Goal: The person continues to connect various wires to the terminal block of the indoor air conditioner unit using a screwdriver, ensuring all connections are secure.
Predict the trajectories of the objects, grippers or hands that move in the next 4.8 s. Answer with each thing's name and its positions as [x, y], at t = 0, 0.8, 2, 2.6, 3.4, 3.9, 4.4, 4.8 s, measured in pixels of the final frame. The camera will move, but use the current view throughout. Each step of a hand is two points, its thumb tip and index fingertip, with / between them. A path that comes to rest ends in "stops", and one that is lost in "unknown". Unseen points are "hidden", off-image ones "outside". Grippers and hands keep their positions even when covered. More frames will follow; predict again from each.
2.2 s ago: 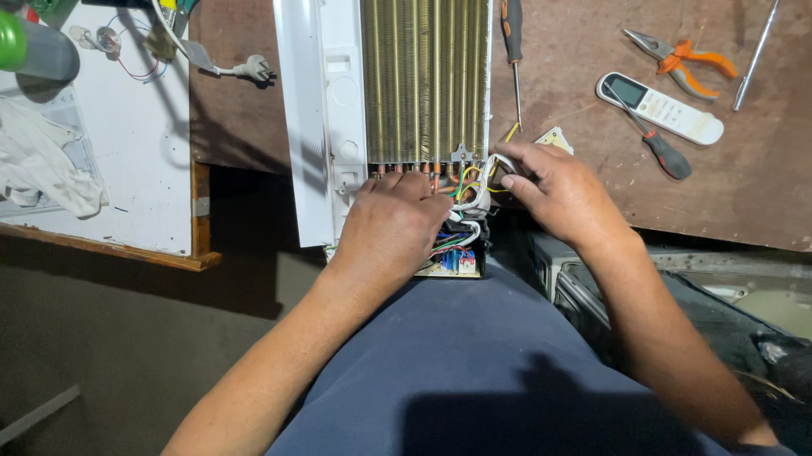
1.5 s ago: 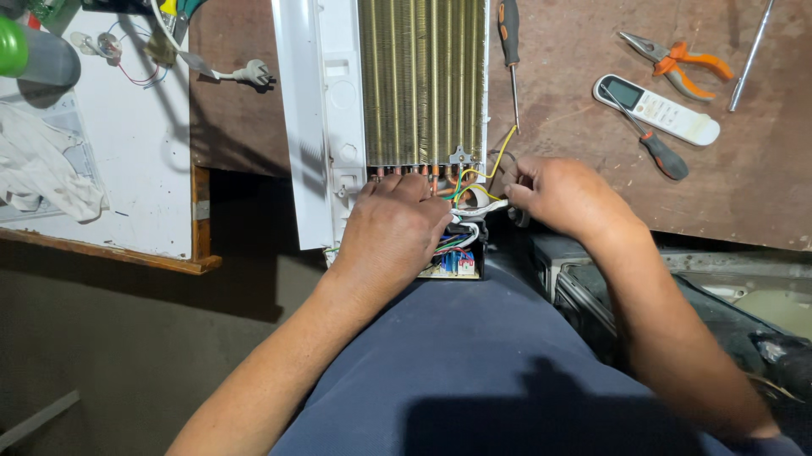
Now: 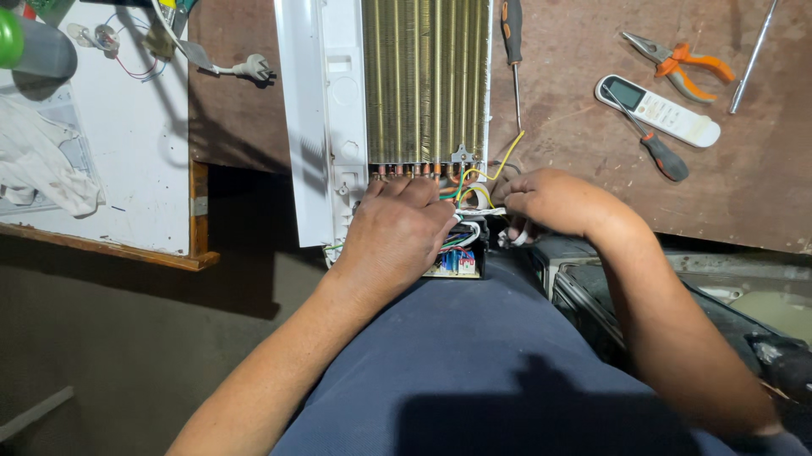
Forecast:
yellow-green ground wire with ring terminal: [466, 189] [475, 184] [473, 170] [450, 149] [458, 144] [456, 141] [458, 133] [498, 136]
white sleeved cable with yellow lead: [495, 212] [476, 209] [476, 209] [476, 209] [476, 209] [478, 207] [498, 205] [502, 202]
left hand: [447, 211]/[438, 222] [448, 212]/[441, 220] [483, 182]/[480, 149] [445, 157]/[446, 153] [452, 148]/[461, 135] [451, 149]/[456, 134] [459, 132]/[469, 119] [493, 141]/[509, 135]
right hand: [505, 206]/[493, 213] [489, 198]/[491, 195] [485, 183]/[490, 162] [475, 154]/[484, 156] [475, 186]/[474, 180] [483, 177]/[498, 173] [512, 204]/[524, 198] [519, 189]/[527, 185]

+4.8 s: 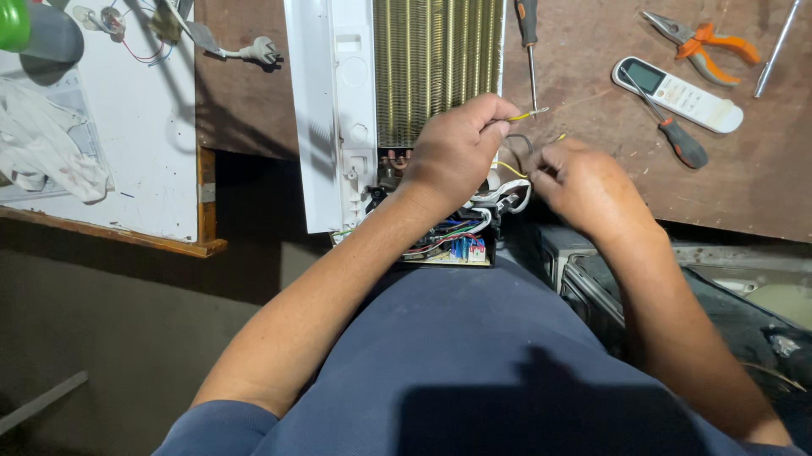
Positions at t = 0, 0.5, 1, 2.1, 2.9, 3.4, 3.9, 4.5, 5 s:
yellow-green ground wire with ring terminal: [511, 119] [509, 133] [511, 166] [478, 174] [477, 176] [475, 172] [477, 176] [494, 188] hidden
left hand: [505, 126]/[521, 120] [499, 125]/[516, 97] [467, 190]/[458, 195] [469, 201]/[467, 197] [464, 208]/[472, 200] [463, 233]/[467, 217] [477, 223]/[480, 211] [483, 175]/[473, 179] [464, 173]/[467, 181]
right hand: [530, 177]/[538, 173] [528, 108]/[524, 101] [535, 125]/[531, 126] [483, 178]/[488, 169] [489, 182]/[492, 168] [500, 153]/[502, 159] [492, 170]/[493, 179] [493, 168]/[492, 173] [646, 137]/[676, 131]

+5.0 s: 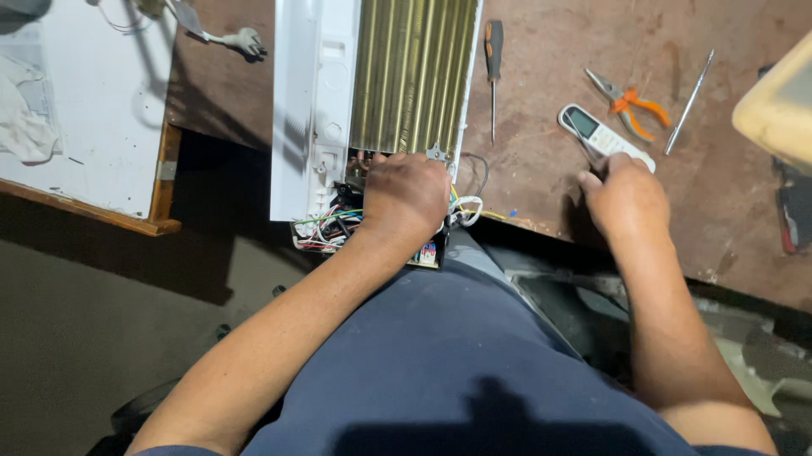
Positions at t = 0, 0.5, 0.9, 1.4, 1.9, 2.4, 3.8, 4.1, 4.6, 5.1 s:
gray and red-orange screwdriver: [591, 155] [593, 176] [546, 189] [530, 151] [530, 149] [526, 155] [524, 153] [525, 153] [532, 159] [552, 133]
right hand: [584, 176]/[607, 174] [595, 190]/[609, 188] [566, 186]/[589, 177] [549, 141]/[572, 141] [551, 144]/[574, 142] [554, 145]/[576, 147] [569, 134]/[564, 153] [548, 172]/[555, 139] [559, 163]/[555, 146] [570, 146]/[572, 132]

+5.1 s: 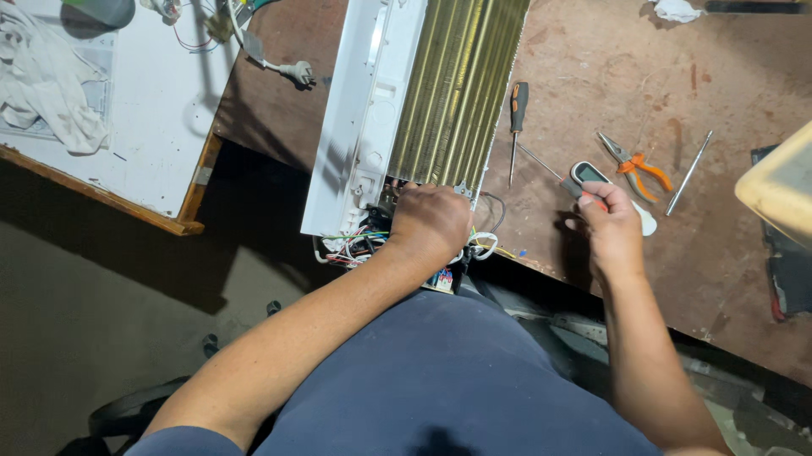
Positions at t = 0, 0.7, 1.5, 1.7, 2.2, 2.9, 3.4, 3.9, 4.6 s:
gray and red-orange screwdriver: [567, 185] [551, 188] [550, 198] stops
left hand: [462, 213]/[455, 219] [465, 210]/[455, 221] [464, 218]/[456, 209] [408, 257]/[404, 252] [273, 372]/[276, 365] [310, 432]/[311, 426] outside/[324, 448] [285, 431]/[291, 422] [313, 345]/[313, 340]
right hand: [582, 199]/[585, 186] [556, 210]/[557, 200] [571, 243]/[574, 230] [577, 307]/[579, 292] [449, 434]/[452, 419] outside outside outside/[404, 453] [659, 210]/[666, 211]

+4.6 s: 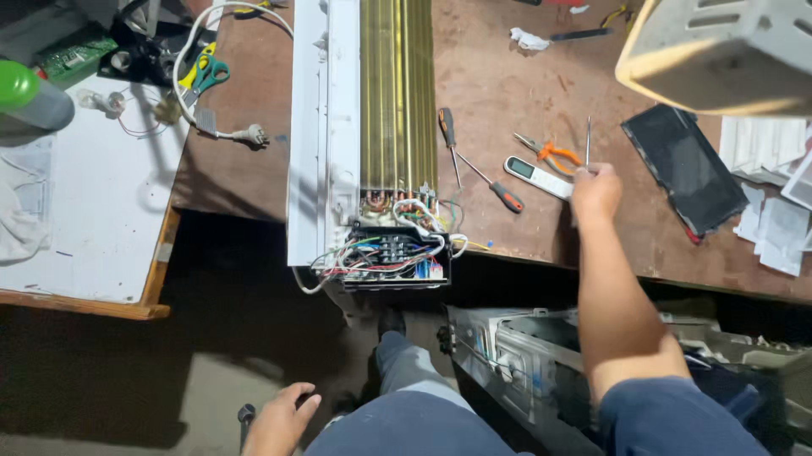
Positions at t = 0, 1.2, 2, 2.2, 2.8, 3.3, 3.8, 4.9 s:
silver telescopic magnetic pickup rod: [589, 149] [468, 339] [356, 414] [384, 420] [467, 428] [454, 384] [437, 366] [447, 355]
left hand: [317, 392]/[313, 392] [446, 350]/[454, 339] [160, 376]/[194, 371] [218, 367]/[243, 367] [312, 455]/outside outside outside outside
right hand: [581, 168]/[586, 169] [474, 369]/[458, 363] outside outside outside [480, 423]/[481, 429] [453, 402]/[455, 406] [447, 392]/[444, 394]

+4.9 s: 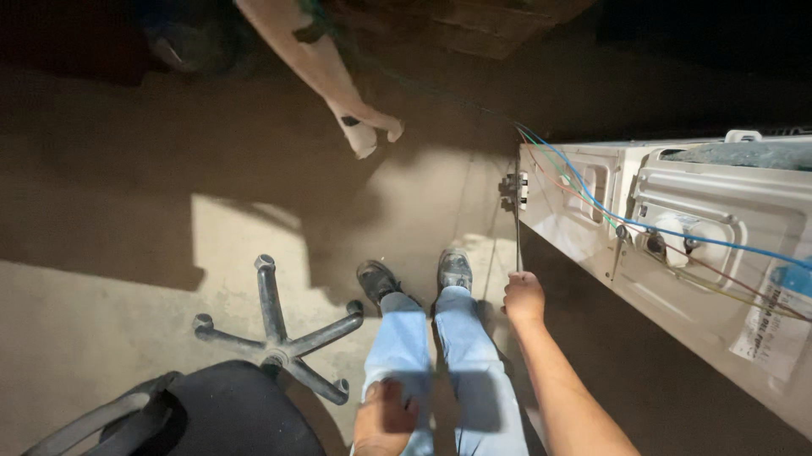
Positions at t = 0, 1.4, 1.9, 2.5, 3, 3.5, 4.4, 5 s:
silver telescopic magnetic pickup rod: [518, 222] [497, 161] [495, 212] [499, 393] [520, 447] outside [456, 348] [448, 281]
left hand: [415, 401]/[395, 390] [405, 398]/[393, 391] [407, 396]/[395, 389] [423, 318]/[415, 300] [365, 357]/[380, 329] [343, 386]/[383, 370] outside/[354, 437] outside/[323, 455]
right hand: [514, 275]/[509, 276] [504, 200]/[497, 202] [508, 255]/[501, 262] outside outside outside [532, 444]/[527, 450] [462, 308]/[459, 300]

